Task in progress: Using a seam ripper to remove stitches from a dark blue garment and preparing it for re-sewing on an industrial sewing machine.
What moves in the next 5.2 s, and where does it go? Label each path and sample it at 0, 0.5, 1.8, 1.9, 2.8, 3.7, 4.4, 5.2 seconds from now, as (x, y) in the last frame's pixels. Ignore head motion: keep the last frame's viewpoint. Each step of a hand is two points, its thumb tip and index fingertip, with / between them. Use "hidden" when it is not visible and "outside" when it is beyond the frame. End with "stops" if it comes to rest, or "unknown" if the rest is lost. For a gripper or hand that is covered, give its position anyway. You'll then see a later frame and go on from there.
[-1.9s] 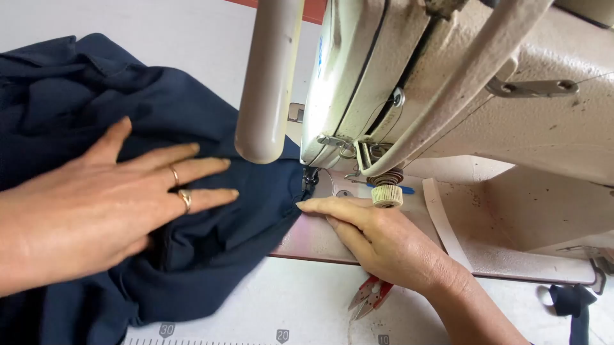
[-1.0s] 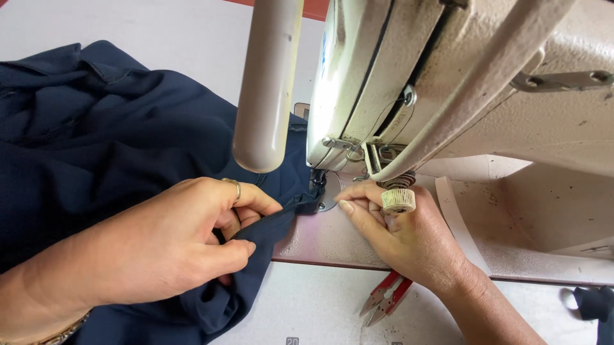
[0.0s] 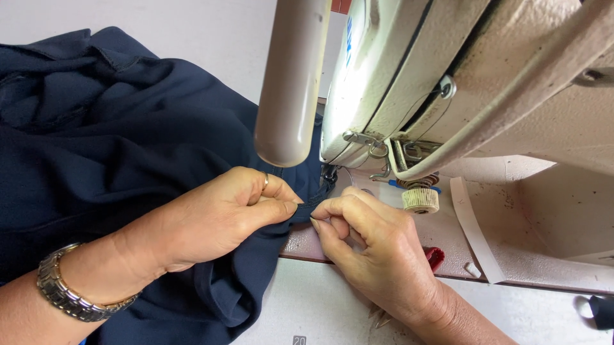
dark blue garment: (153, 168) (151, 170) (150, 175) (150, 175) (118, 187) (184, 179) (156, 176) (162, 170)
left hand: (296, 205)/(283, 229) (299, 204)/(283, 224) (308, 223)/(335, 229) (306, 216)/(320, 227) (288, 202)/(296, 208) outside/(321, 278) (324, 278)/(279, 278) (315, 274)/(293, 270)
right hand: (316, 220)/(316, 225) (327, 226)/(324, 224) (317, 247)/(326, 260) (322, 239)/(331, 249) outside (417, 253)/(399, 240) (370, 235)/(383, 239) (356, 242)/(317, 242)

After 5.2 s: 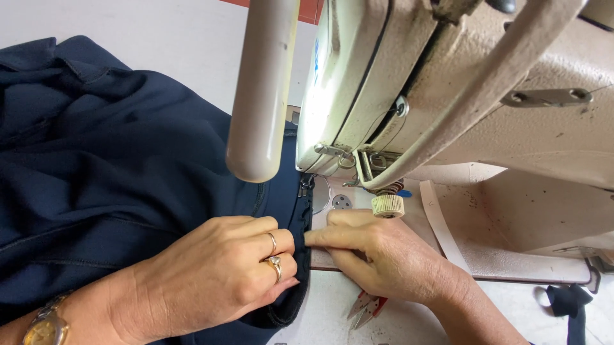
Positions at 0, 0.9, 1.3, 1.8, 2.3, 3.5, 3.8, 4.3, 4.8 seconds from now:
dark blue garment: (144, 182) (154, 172) (154, 175) (158, 174) stops
left hand: (298, 278)/(277, 274) (293, 245)/(286, 249) (298, 252)/(288, 253) (297, 264)/(287, 261) (303, 256)/(277, 260) (303, 263)/(304, 228) (300, 265)/(292, 225) (296, 269)/(297, 228) (296, 275)/(304, 228)
right hand: (337, 244)/(300, 247) (331, 212)/(309, 211) (330, 242)/(299, 234) (323, 240)/(296, 235) (341, 218)/(321, 213) (332, 244)/(304, 238) (335, 245)/(299, 237) (341, 234)/(311, 235) (338, 213)/(317, 205)

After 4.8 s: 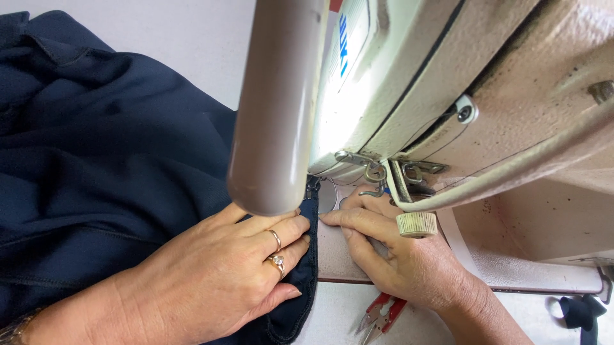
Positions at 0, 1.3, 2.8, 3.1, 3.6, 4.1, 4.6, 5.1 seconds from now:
left hand: (297, 295)/(306, 242) (290, 278)/(311, 222) (302, 294)/(292, 263) (306, 280)/(292, 265) (301, 256)/(301, 233) (300, 254)/(300, 236) (295, 252)/(286, 249) (296, 264)/(302, 241)
right hand: (347, 228)/(322, 217) (350, 216)/(323, 203) (334, 256)/(303, 241) (332, 259)/(301, 238) (328, 272)/(300, 258) (327, 270)/(302, 258) (330, 269)/(302, 257) (337, 228)/(312, 212)

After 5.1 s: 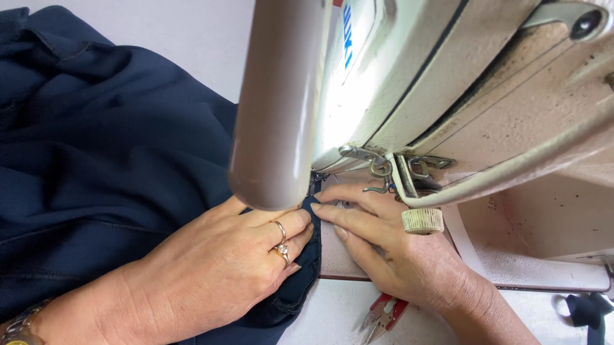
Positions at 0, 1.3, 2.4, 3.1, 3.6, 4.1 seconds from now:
dark blue garment: (144, 172) (133, 176) (134, 178) (123, 171) (122, 172) (139, 176)
left hand: (298, 262)/(304, 238) (296, 246)/(310, 220) (315, 306)/(295, 257) (250, 251)/(293, 268) (250, 249)/(316, 242) outside/(308, 256)
right hand: (340, 226)/(314, 209) (341, 250)/(307, 248) (346, 254)/(326, 273) (326, 222)/(325, 228) (319, 228)/(313, 214) (359, 255)/(322, 254)

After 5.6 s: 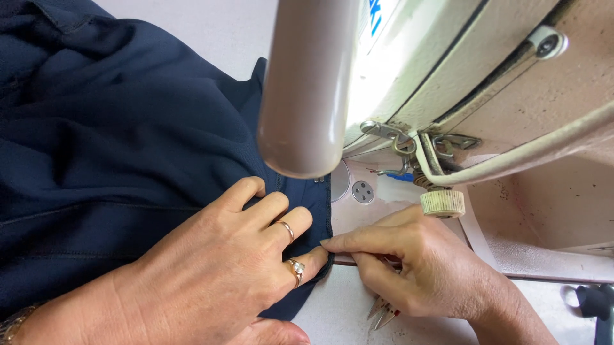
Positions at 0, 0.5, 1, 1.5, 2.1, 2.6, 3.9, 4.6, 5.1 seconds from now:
dark blue garment: (153, 158) (155, 158) (147, 162) (111, 145) (101, 156) (105, 157) (117, 157) stops
blue-handled seam ripper: (407, 177) (407, 177) (394, 192) (384, 205) (338, 228) (319, 251) (317, 244) (316, 232) (312, 234)
left hand: outside/(319, 246) (311, 344)/(313, 251) (310, 280)/(303, 272) (238, 220)/(286, 228) (285, 217)/(290, 227) (284, 211)/(292, 218) (285, 208)/(286, 223) (288, 206)/(291, 223) (287, 207)/(291, 219)
right hand: (365, 255)/(324, 249) (359, 243)/(324, 231) (398, 189)/(394, 172) (390, 216)/(387, 204) (332, 239)/(310, 232) (313, 261)/(309, 261) (312, 255)/(293, 255) (313, 243)/(299, 244) (307, 246)/(304, 251)

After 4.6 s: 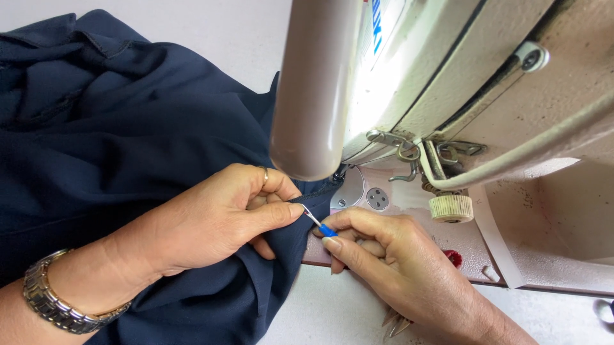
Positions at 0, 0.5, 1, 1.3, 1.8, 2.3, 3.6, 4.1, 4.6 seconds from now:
blue-handled seam ripper: (329, 233) (326, 234) (345, 242) (341, 244) (339, 244) (338, 243) (341, 245) (340, 243) (338, 241)
left hand: (304, 209)/(306, 224) (303, 210)/(307, 221) (303, 208)/(310, 210) (303, 208)/(313, 208) (304, 209)/(311, 215) (304, 210)/(311, 219) (304, 207)/(316, 215) (304, 208)/(313, 215) (304, 208)/(310, 217)
right hand: (327, 244)/(314, 245) (321, 247)/(318, 251) (340, 253)/(351, 268) (334, 255)/(350, 269) (331, 255)/(346, 271) (331, 254)/(343, 271) (333, 256)/(351, 273) (333, 254)/(348, 272) (330, 253)/(344, 266)

